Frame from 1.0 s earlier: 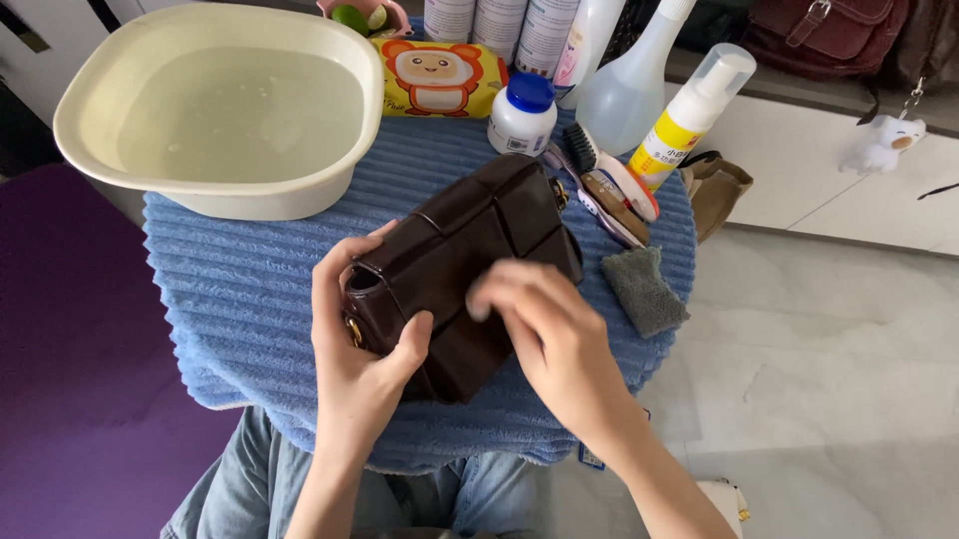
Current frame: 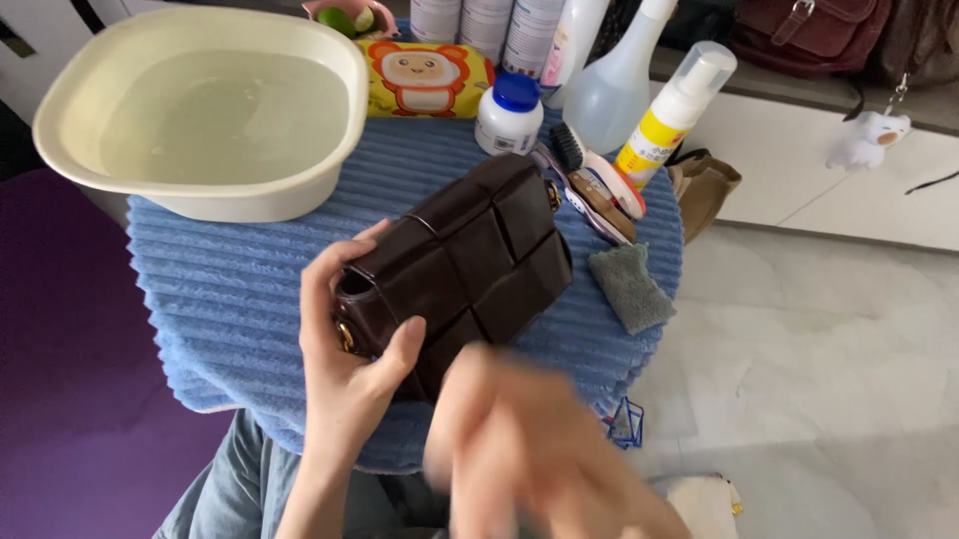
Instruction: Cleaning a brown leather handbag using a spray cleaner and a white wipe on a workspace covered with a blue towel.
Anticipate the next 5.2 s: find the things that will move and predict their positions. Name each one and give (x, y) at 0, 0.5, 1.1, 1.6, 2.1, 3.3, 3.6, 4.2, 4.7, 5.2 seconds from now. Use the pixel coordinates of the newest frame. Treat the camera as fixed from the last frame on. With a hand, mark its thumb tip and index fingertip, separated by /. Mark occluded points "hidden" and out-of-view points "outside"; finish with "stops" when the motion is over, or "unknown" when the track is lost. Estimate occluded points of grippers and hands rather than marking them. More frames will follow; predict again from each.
dark brown woven leather handbag: (454, 274) (456, 271) (457, 268) (462, 270) (456, 273) (461, 276) (460, 288) (466, 269) (454, 256) (447, 243)
small white wipe: hidden hidden hidden hidden hidden (421, 370) (506, 357) (530, 285) (477, 344) (431, 321)
left hand: (418, 316)/(366, 250) (422, 308)/(371, 244) (422, 308)/(371, 244) (427, 310)/(375, 244) (420, 311)/(367, 245) (334, 310)/(378, 260) (408, 375)/(351, 253) (419, 366)/(446, 256) (384, 335)/(408, 219) (372, 318)/(386, 194)

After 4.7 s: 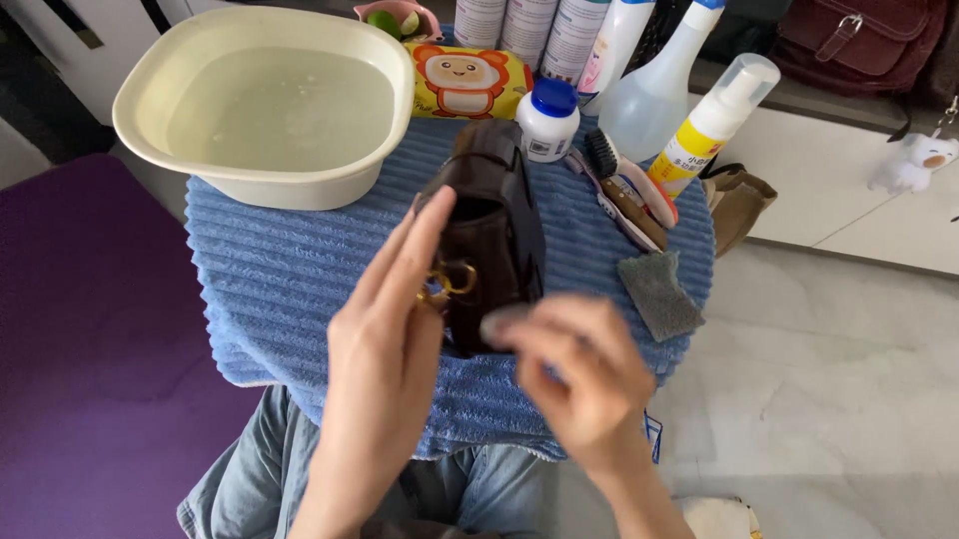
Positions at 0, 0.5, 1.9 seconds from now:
dark brown woven leather handbag: (487, 237) (481, 225) (465, 257)
small white wipe: (502, 323) (462, 297) (454, 323)
left hand: (416, 308)/(447, 198) (406, 292)/(428, 174) (352, 348)/(385, 306)
right hand: (527, 333)/(509, 324) (505, 312)/(475, 297) (499, 310)/(469, 336)

